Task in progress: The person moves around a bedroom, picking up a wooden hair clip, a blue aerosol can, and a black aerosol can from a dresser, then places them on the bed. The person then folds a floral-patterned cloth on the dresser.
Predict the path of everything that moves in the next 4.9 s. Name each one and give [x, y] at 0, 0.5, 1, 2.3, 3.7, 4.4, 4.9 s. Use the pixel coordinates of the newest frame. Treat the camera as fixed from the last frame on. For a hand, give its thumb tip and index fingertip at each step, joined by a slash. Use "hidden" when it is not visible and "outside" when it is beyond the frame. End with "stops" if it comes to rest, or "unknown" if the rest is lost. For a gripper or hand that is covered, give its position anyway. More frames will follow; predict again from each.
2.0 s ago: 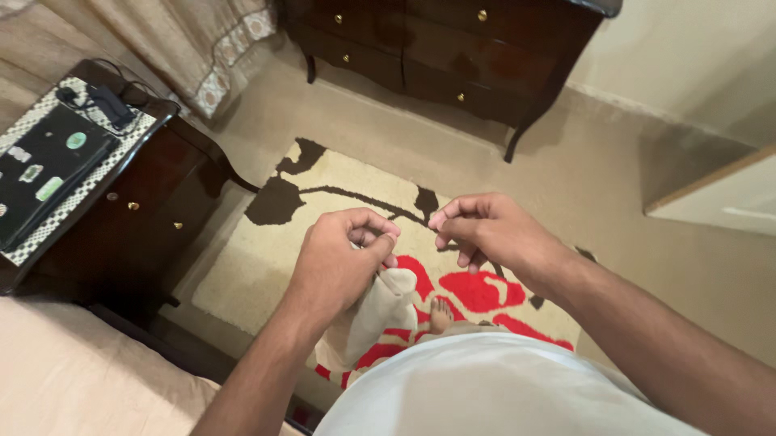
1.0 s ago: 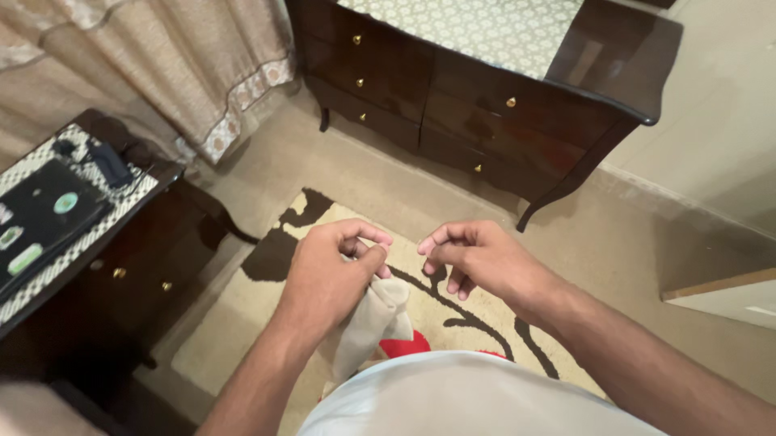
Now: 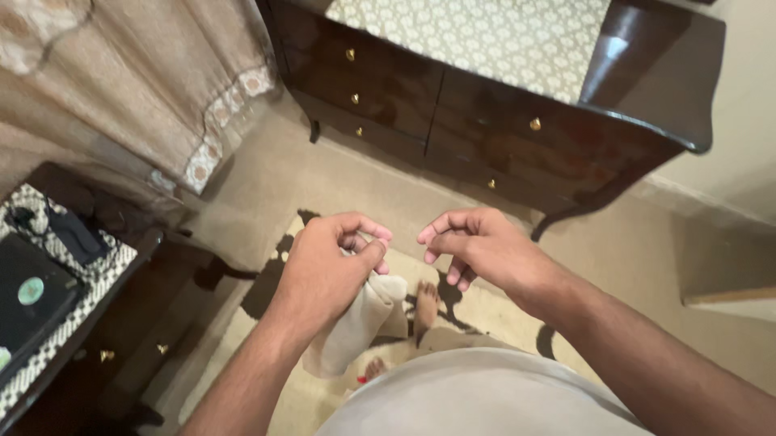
beige cloth: [360, 321] [356, 208] [281, 93] [101, 36] outside outside outside
left hand: [379, 247]/[386, 240] [367, 143]/[375, 139] [292, 41]/[301, 44] outside outside outside outside
right hand: [432, 241]/[421, 247] [415, 139]/[409, 150] [338, 42]/[333, 54] [153, 1]/[159, 14] outside outside outside

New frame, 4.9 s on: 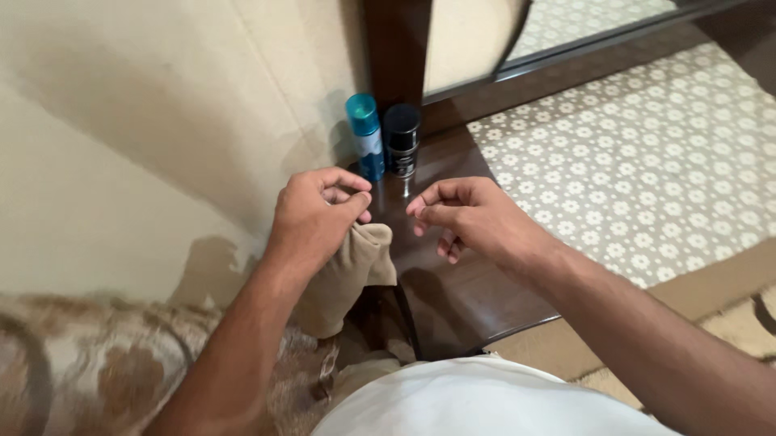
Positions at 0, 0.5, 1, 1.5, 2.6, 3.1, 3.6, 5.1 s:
beige cloth: [344, 276] [302, 249] [302, 232] [298, 228] [343, 311] [368, 367] outside outside
blue aerosol can: [366, 138] [366, 138] [321, 157] [322, 156] [418, 270] [466, 358] outside outside
left hand: [366, 197]/[365, 190] [338, 194]/[306, 161] [341, 187]/[325, 163] [336, 184]/[327, 161] [411, 302]/[423, 267] [438, 381]/[461, 342] outside outside
right hand: [422, 212]/[413, 218] [393, 214]/[387, 219] [375, 218]/[369, 221] [373, 212]/[367, 216] [408, 296]/[429, 265] [438, 362]/[461, 356] outside outside

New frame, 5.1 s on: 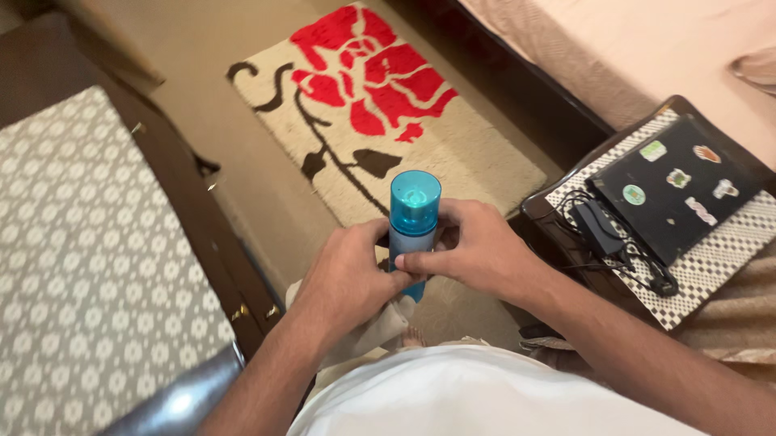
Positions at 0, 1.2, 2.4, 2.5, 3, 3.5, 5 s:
beige cloth: [372, 329] [377, 166] [358, 13] [351, 0] outside outside outside
blue aerosol can: [412, 236] [437, 111] outside outside outside outside outside
left hand: [418, 275]/[407, 247] [424, 138]/[426, 123] outside outside outside outside outside
right hand: [408, 265]/[409, 239] [422, 128]/[435, 126] outside outside outside outside outside

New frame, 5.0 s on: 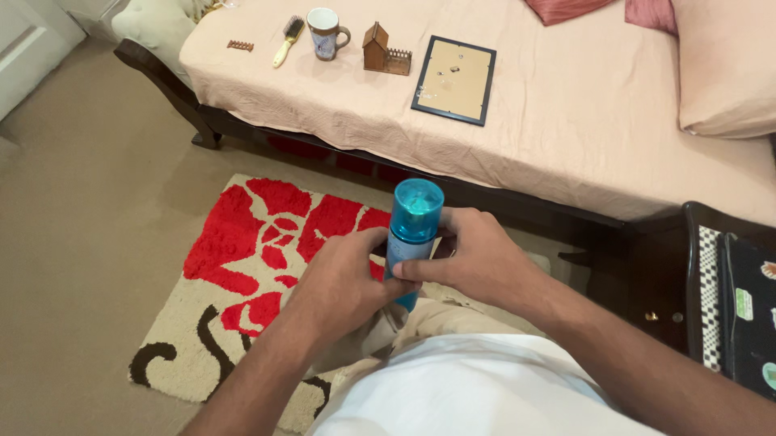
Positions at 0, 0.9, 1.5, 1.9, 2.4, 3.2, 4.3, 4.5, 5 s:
beige cloth: [366, 338] [326, 163] [304, 94] [252, 54] [231, 31] outside outside outside outside
blue aerosol can: [411, 243] [354, 91] [338, 38] [287, 4] outside outside outside outside outside
left hand: [418, 284]/[402, 261] [356, 119]/[346, 111] [334, 57]/[332, 54] [279, 22]/[283, 16] [259, 3]/[267, 0] outside outside outside outside
right hand: [398, 273]/[411, 252] [348, 107]/[354, 102] [329, 47]/[339, 50] [273, 13]/[294, 21] outside/[280, 5] outside outside outside outside

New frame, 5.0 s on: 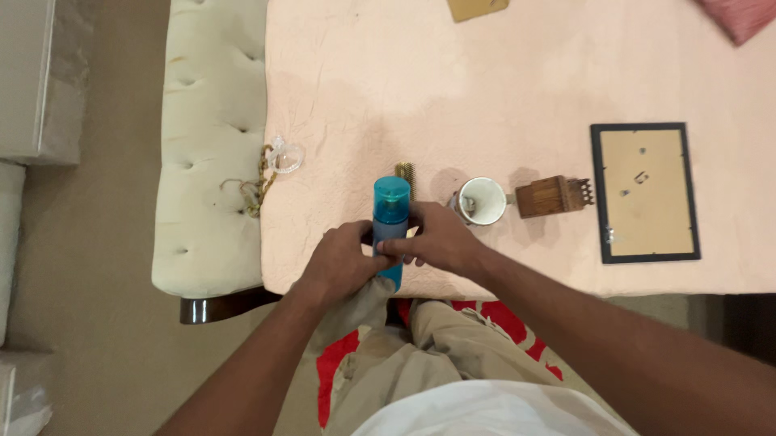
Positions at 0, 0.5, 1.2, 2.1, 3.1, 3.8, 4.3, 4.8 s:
beige cloth: [356, 310] [368, 280] [380, 280] [381, 268] [379, 271] [361, 278] [351, 315] [349, 358]
blue aerosol can: [390, 231] [395, 204] [397, 212] [392, 204] [393, 202] [390, 211] stops
left hand: [395, 260]/[381, 240] [396, 231]/[380, 220] [399, 234]/[388, 232] [392, 222]/[382, 222] [393, 223]/[382, 221] [373, 215]/[356, 205] [363, 234]/[343, 214] [370, 272]/[353, 248]
right hand: [384, 247]/[388, 233] [387, 212]/[393, 212] [391, 219]/[400, 222] [389, 215]/[399, 212] [395, 215]/[400, 211] [403, 200]/[403, 192] [430, 215]/[426, 199] [459, 240]/[453, 226]

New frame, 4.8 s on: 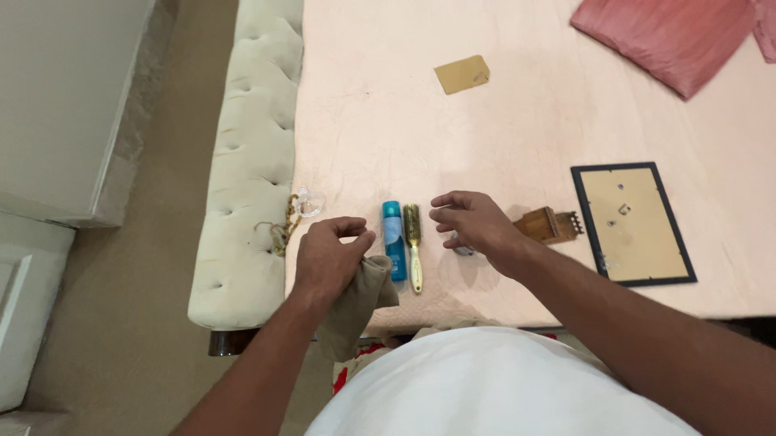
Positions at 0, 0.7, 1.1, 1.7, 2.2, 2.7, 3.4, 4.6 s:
beige cloth: [358, 303] [396, 310] [447, 302] [563, 321] [704, 385] outside outside outside
left hand: [371, 235]/[360, 225] [418, 244]/[410, 235] [480, 235]/[465, 220] [629, 277]/[613, 259] outside outside outside unknown
right hand: [434, 213]/[433, 209] [483, 236]/[475, 237] [536, 242]/[525, 239] [681, 305]/[661, 296] outside outside outside unknown

